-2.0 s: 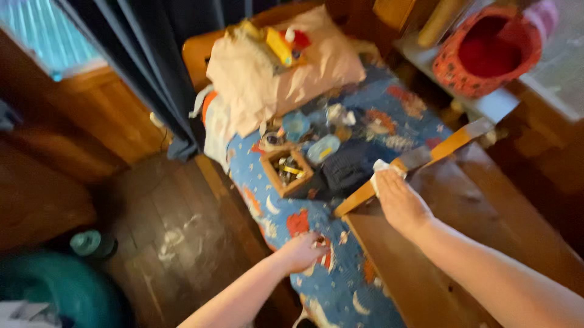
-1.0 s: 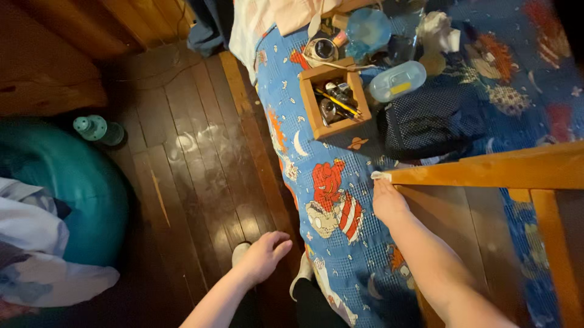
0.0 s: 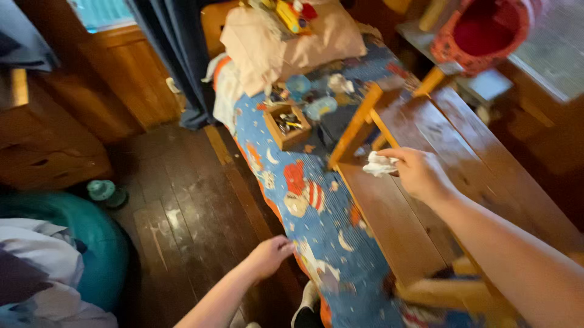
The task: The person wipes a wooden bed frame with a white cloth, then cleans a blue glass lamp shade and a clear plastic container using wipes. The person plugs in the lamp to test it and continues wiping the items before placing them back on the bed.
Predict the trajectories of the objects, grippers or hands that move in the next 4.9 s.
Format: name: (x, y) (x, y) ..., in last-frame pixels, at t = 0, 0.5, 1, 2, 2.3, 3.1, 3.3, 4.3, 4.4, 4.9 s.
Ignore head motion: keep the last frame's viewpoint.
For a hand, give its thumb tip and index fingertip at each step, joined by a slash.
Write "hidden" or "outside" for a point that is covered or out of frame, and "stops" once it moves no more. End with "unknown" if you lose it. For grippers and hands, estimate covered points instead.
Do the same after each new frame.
white wet wipe: (380, 165) (470, 276) (445, 289) (372, 274) (411, 277) (534, 309) (524, 305) (522, 292) (556, 288) outside
left hand: (294, 247)/(291, 247) (353, 272)/(351, 271) (387, 313)/(380, 308) outside (370, 327)/(362, 322) outside/(470, 288) (497, 312)/(483, 275) (491, 317)/(482, 297) (485, 318)/(478, 297) (474, 320)/(466, 296)
right hand: (399, 160)/(382, 152) (505, 304)/(467, 284) outside/(447, 302) (384, 298)/(385, 291) (433, 314)/(428, 297) outside/(527, 320) outside/(513, 327) (541, 318)/(525, 302) (563, 299)/(545, 286) (582, 281)/(571, 263)

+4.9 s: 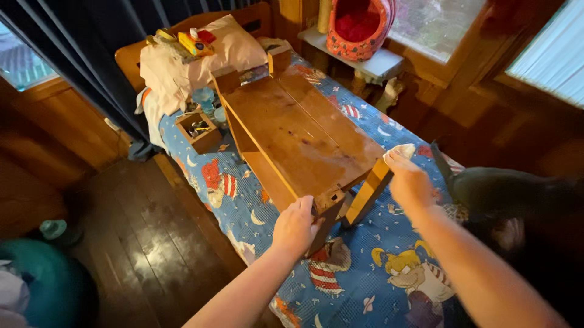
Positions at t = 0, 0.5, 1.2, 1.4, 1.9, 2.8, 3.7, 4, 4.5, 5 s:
white wet wipe: (400, 154) (399, 154) (241, 193) (193, 171) (152, 124) (262, 72) hidden hidden hidden hidden
white wet wipe: hidden hidden hidden hidden hidden hidden (211, 22) (216, 24) outside (190, 10)
left hand: (321, 221)/(310, 202) (319, 227)/(312, 207) (227, 193)/(237, 187) (179, 169)/(185, 171) (136, 128)/(142, 130) (173, 69)/(178, 76) (193, 40)/(194, 34) (210, 45)/(214, 33) (209, 49)/(211, 41) (188, 2)/(194, 9)
right hand: (398, 171)/(387, 158) (398, 174)/(386, 163) (254, 176)/(247, 170) (202, 159)/(196, 150) (164, 129)/(162, 122) (261, 79)/(266, 78) (210, 26)/(216, 23) (218, 25)/(219, 25) outside (194, 1)/outside

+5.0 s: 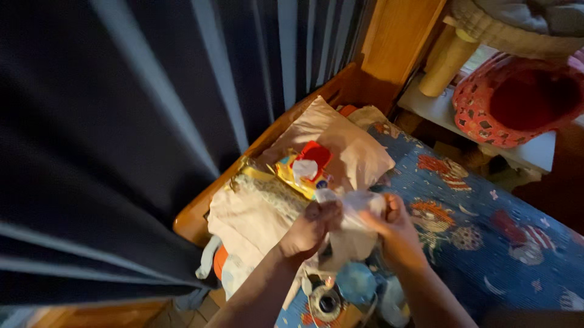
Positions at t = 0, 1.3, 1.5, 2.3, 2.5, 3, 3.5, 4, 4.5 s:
white wet wipe: (352, 223) outside outside outside outside (470, 319) outside outside outside
scalloped blue glass dish: (356, 282) hidden hidden (361, 293) (360, 284) (370, 316) outside outside outside
left hand: (340, 203)/(348, 208) outside outside (351, 292)/(340, 289) (348, 289)/(336, 286) (347, 312)/(352, 302) outside outside outside
right hand: (364, 211)/(367, 195) outside outside outside outside outside outside outside outside

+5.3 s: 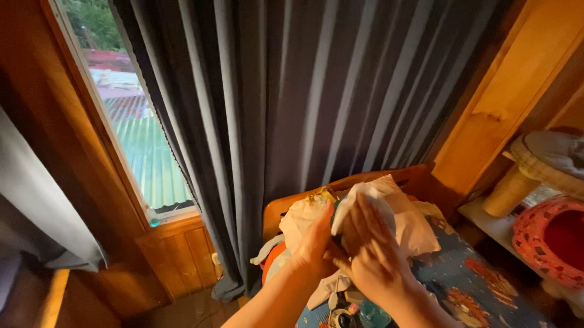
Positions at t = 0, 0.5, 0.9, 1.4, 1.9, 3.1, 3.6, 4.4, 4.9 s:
white wet wipe: (363, 205) (357, 230) (351, 214) (404, 251) (374, 226) (377, 229) (362, 231) (374, 207) (371, 265)
scalloped blue glass dish: (363, 219) (350, 217) (348, 222) (355, 226) (364, 236) (374, 254) (360, 222) (366, 227) (366, 225)
left hand: (329, 207)/(359, 216) (317, 203)/(321, 214) (319, 207)/(326, 209) (322, 207)/(345, 207) (340, 213)/(356, 214) (356, 221)/(368, 220) (327, 211)/(347, 209) (340, 216)/(356, 212) (331, 212)/(352, 211)
right hand: (329, 254)/(344, 221) (365, 267)/(369, 260) (354, 254)/(358, 212) (411, 238)/(406, 220) (384, 230)/(386, 215) (398, 227)/(391, 210) (363, 255)/(357, 253) (380, 243)/(365, 225) (393, 295)/(384, 286)

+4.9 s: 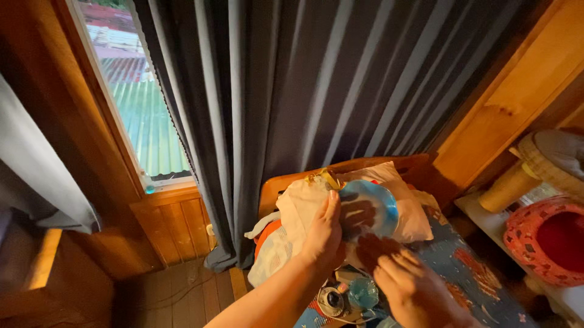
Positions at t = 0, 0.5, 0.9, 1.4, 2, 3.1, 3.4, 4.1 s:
white wet wipe: (367, 251) (383, 193) (402, 227) (389, 244) (343, 223) (473, 204) (354, 219) (447, 187)
scalloped blue glass dish: (367, 211) (377, 235) (379, 230) (379, 218) (387, 227) (393, 223) (387, 215) (388, 194)
left hand: (332, 194)/(354, 196) (354, 200)/(370, 202) (349, 202)/(366, 205) (342, 201)/(362, 202) (343, 199)/(387, 208) (361, 220)/(379, 219) (358, 218)/(371, 209) (349, 191)/(368, 184)
right hand: (386, 284)/(378, 274) (393, 239)/(379, 215) (419, 257)/(400, 226) (410, 263)/(405, 238) (344, 270)/(348, 232) (454, 209)/(457, 210) (364, 243)/(357, 212) (446, 205)/(448, 179)

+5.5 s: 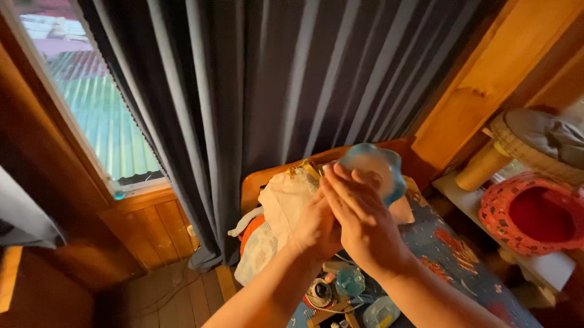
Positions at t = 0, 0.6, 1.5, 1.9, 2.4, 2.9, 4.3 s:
white wet wipe: (328, 170) (354, 163) (343, 174) (338, 214) (443, 313) (404, 276) (404, 276)
scalloped blue glass dish: (370, 176) (366, 209) (354, 198) (355, 202) (354, 244) (333, 263) (319, 254)
blue glass lamp with cord: (349, 281) (349, 281) (349, 281) (349, 281) (349, 281) (349, 281) (405, 260)
left hand: (338, 181)/(356, 174) (333, 197)/(354, 193) (323, 202)/(339, 196) (321, 200)/(347, 198) (331, 230)/(347, 234) (316, 253)/(328, 256) (318, 269)/(320, 258)
right hand: (346, 203)/(325, 179) (375, 186)/(351, 173) (345, 206)/(340, 182) (349, 250)/(333, 232) outside/(448, 321) (424, 293)/(427, 290) (397, 292)/(399, 287)

